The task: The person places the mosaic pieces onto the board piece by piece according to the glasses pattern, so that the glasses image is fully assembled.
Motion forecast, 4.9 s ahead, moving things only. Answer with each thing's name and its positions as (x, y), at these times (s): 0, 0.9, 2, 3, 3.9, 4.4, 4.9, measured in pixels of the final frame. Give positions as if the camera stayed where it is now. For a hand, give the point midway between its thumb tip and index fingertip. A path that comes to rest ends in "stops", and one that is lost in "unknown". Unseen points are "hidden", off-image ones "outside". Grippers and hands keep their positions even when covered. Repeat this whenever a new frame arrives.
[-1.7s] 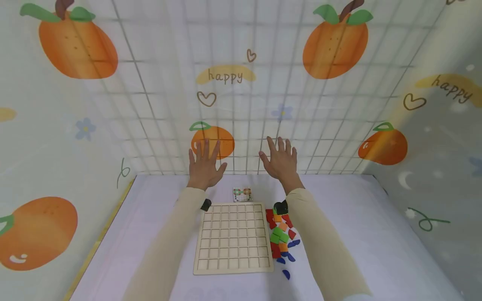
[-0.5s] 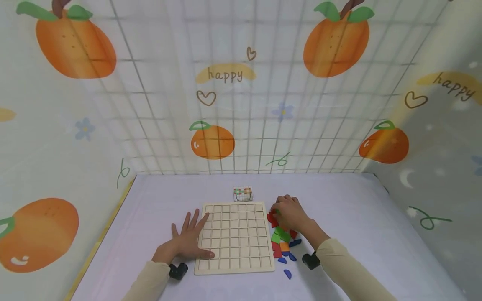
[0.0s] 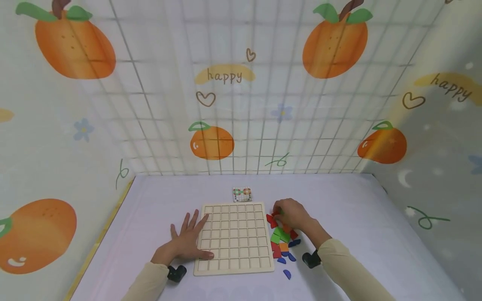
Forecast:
red quarter-circle tile: (275, 213) (258, 205) (243, 215) stops
orange square tile: (286, 218) (286, 218) (286, 218) (299, 217) (274, 209) (253, 214) (250, 215)
right hand: (272, 215) (254, 206) (243, 211) (293, 216) (270, 211) (249, 216) (249, 217)

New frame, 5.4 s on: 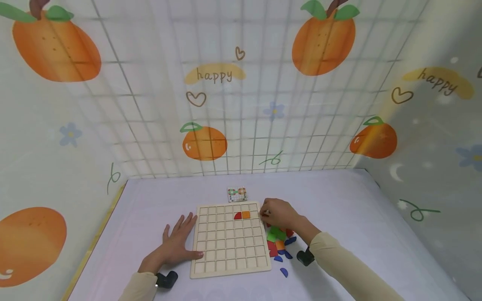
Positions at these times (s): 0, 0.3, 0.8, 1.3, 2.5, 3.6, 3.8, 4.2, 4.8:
red quarter-circle tile: hidden (265, 215) (264, 216) (259, 211) (253, 214) stops
pale orange square tile: hidden hidden hidden hidden hidden (282, 227) (283, 225) (280, 222) (257, 223)
right hand: (258, 217) (262, 218) (262, 217) (257, 209) (252, 213) (278, 229) (281, 228) (277, 225) (256, 226)

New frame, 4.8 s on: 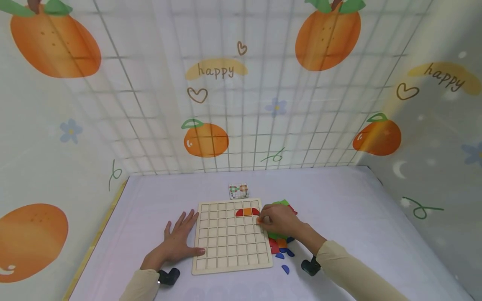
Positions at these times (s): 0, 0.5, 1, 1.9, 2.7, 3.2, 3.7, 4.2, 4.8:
red quarter-circle tile: hidden hidden (271, 218) (272, 217) (258, 227) stops
orange square tile: hidden hidden hidden hidden hidden hidden (280, 213) (281, 212) (254, 220)
right hand: (257, 223) (255, 223) (266, 218) (267, 218) (258, 225) (257, 226) (273, 215) (278, 214) (251, 223)

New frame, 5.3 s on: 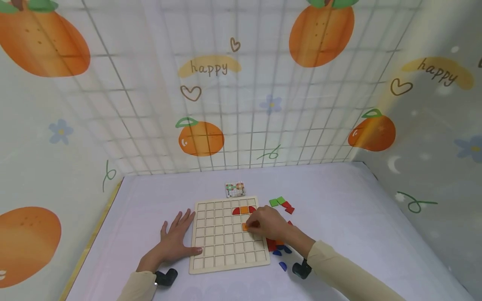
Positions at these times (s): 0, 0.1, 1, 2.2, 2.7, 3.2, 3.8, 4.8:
red quarter-circle tile: (286, 205) (286, 205) (286, 205) (253, 215) (237, 226) stops
right hand: (244, 228) (245, 229) (283, 207) (251, 214) (233, 224) (234, 228) (251, 224) (276, 242)

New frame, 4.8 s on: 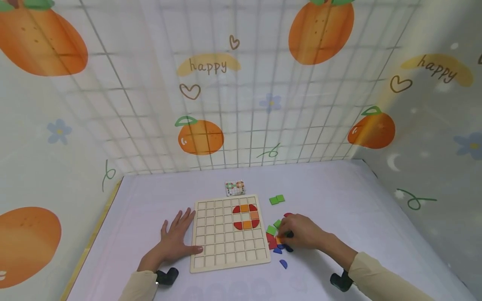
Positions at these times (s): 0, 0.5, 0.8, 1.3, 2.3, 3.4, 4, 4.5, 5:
orange square tile: (279, 240) (274, 226) (252, 218) (235, 217) stops
blue semicircle tile: (283, 263) (283, 263) (283, 263) (283, 263) (283, 263) (281, 264) (279, 272) (266, 229) (255, 229)
right hand: (276, 240) (271, 228) (250, 220) (236, 220) (235, 219) (279, 266) (277, 273) (263, 232) (254, 231)

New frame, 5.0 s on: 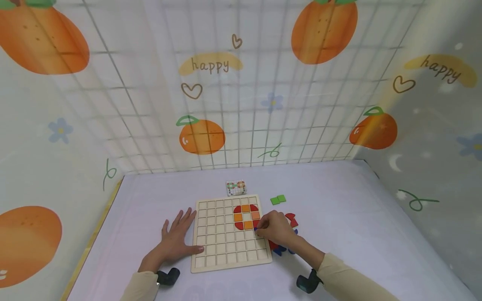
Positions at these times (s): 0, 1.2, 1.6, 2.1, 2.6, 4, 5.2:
blue semicircle tile: (278, 252) (278, 252) (278, 252) (278, 252) (276, 251) (258, 243) (258, 244)
right hand: (255, 231) (255, 234) (256, 235) (256, 234) (272, 252) (256, 243) (287, 240)

